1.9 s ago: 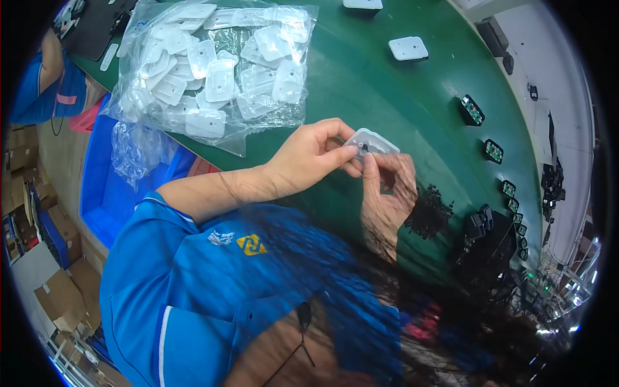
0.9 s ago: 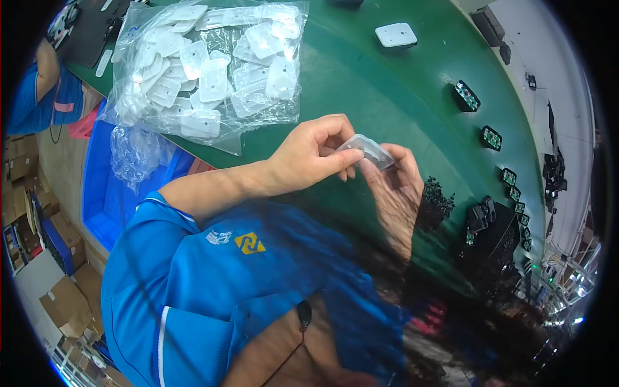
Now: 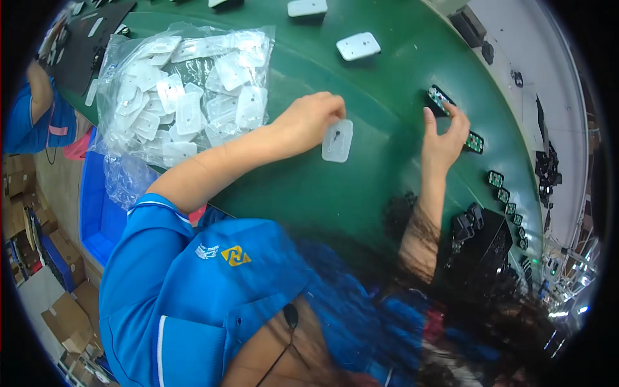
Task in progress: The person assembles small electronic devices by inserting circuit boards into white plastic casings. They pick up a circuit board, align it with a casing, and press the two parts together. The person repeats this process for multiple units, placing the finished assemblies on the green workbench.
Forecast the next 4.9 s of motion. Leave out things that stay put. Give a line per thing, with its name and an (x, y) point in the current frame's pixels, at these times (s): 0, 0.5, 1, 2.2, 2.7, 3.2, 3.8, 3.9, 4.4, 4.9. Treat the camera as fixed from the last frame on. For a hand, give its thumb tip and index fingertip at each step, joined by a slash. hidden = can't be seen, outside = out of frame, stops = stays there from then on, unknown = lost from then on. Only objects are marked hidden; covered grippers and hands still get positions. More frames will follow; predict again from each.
translucent white plastic cover: (338, 141) (334, 145) (335, 149) hidden (393, 99) (414, 77) (404, 63) stops
black casing with circuit board: (441, 101) (418, 127) (397, 159) (323, 141) (393, 87) (411, 84) (403, 74) stops
translucent white plastic cover: (358, 46) (358, 46) (358, 46) (358, 46) (358, 46) (358, 46) (339, 29) (333, 28) (335, 28) (372, 116)
black casing with circuit board: (360, 58) (360, 58) (360, 58) (360, 58) (360, 58) (360, 58) (342, 42) (338, 41) (337, 39) hidden
left hand: (334, 121)/(338, 120) (341, 158)/(336, 124) (322, 152)/(340, 129) (301, 157)/(321, 137) (381, 93)/(373, 83) (401, 69)/(386, 69) (343, 47)/(332, 11) (332, 49)/(319, 15) (330, 45)/(338, 24) (358, 124)/(374, 89)
right hand: (429, 110)/(448, 105) (424, 129)/(432, 119) (401, 167)/(411, 152) (340, 154)/(339, 134) (430, 133)/(427, 124) (460, 227)/(456, 219) (451, 203)/(446, 194) (447, 192)/(441, 184) (414, 145)/(408, 139) (389, 109)/(384, 94)

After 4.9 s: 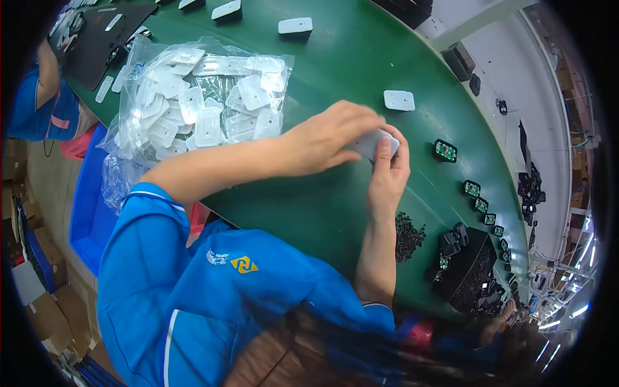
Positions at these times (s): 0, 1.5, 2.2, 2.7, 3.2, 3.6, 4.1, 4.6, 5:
translucent white plastic cover: (376, 144) (366, 181) (365, 191) (374, 197) (373, 184) (369, 183) (370, 191) (370, 198) (362, 191)
black casing with circuit board: hidden (354, 194) (352, 198) (370, 182) (359, 191) (357, 196) (357, 201) (369, 185) (367, 182)
left hand: (360, 150)/(375, 121) (350, 200)/(366, 162) (356, 186)/(371, 167) (358, 196)/(376, 166) (359, 180)/(370, 159) (355, 172)/(365, 163) (358, 189)/(371, 168) (358, 201)/(372, 171) (353, 193)/(361, 164)
right hand: (386, 138)/(382, 125) (360, 205)/(380, 170) (361, 210)/(374, 180) (380, 201)/(389, 172) (379, 190)/(389, 163) (366, 206)/(384, 179) (368, 212)/(380, 186) (379, 203)/(386, 175) (373, 196)/(377, 173)

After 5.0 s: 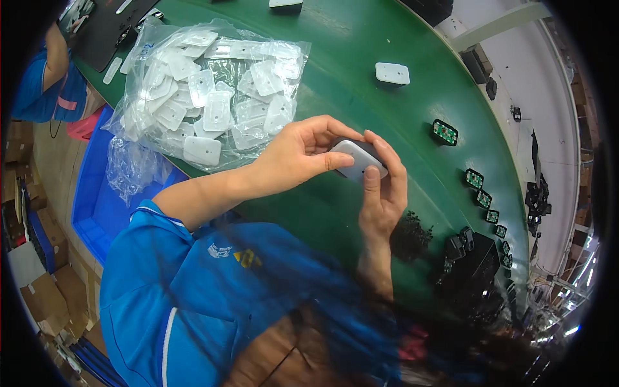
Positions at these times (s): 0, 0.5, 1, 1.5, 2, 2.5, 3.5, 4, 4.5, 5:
translucent white plastic cover: (358, 162) (359, 162) (361, 157) (362, 166) (382, 166) (379, 177) (379, 177) (379, 177) (379, 177) (385, 183)
black casing with circuit board: (362, 148) (359, 147) (344, 173) (345, 183) (350, 177) (351, 189) (359, 201) (355, 221) stops
left hand: (348, 162)/(358, 137) (350, 163)/(360, 136) (353, 149)/(354, 143) (355, 148)/(357, 153) (344, 178)/(345, 165) (344, 189)/(350, 172) (346, 217)/(364, 189) (340, 219)/(352, 202) (340, 191)/(353, 174) (377, 182)/(389, 171)
right hand: (369, 167)/(373, 145) (374, 164)/(371, 147) (352, 178)/(367, 151) (357, 191)/(375, 153) (394, 173)/(386, 177) (354, 203)/(360, 192) (360, 204)/(371, 195) (390, 196)/(401, 186) (371, 220)/(380, 211) (358, 227)/(365, 223)

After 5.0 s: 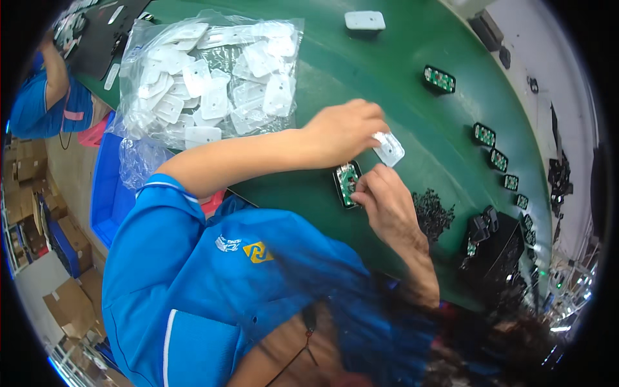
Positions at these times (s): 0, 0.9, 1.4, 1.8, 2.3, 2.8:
translucent white plastic cover: (387, 147) (376, 166) (381, 150) (387, 151) (379, 152) (380, 159)
small black plastic button: hidden (396, 151) (389, 152) (387, 152) (376, 155) (379, 162)
left hand: (374, 144)/(385, 132) (387, 161)/(399, 146) (373, 152)/(388, 133) (373, 157)/(378, 147) (369, 161)/(372, 155) (371, 158)/(368, 154)
right hand: (357, 194)/(363, 189) (396, 159)/(403, 157) (395, 164)/(400, 161) (389, 162)/(396, 166) (373, 165)/(383, 173) (390, 173)/(408, 157)

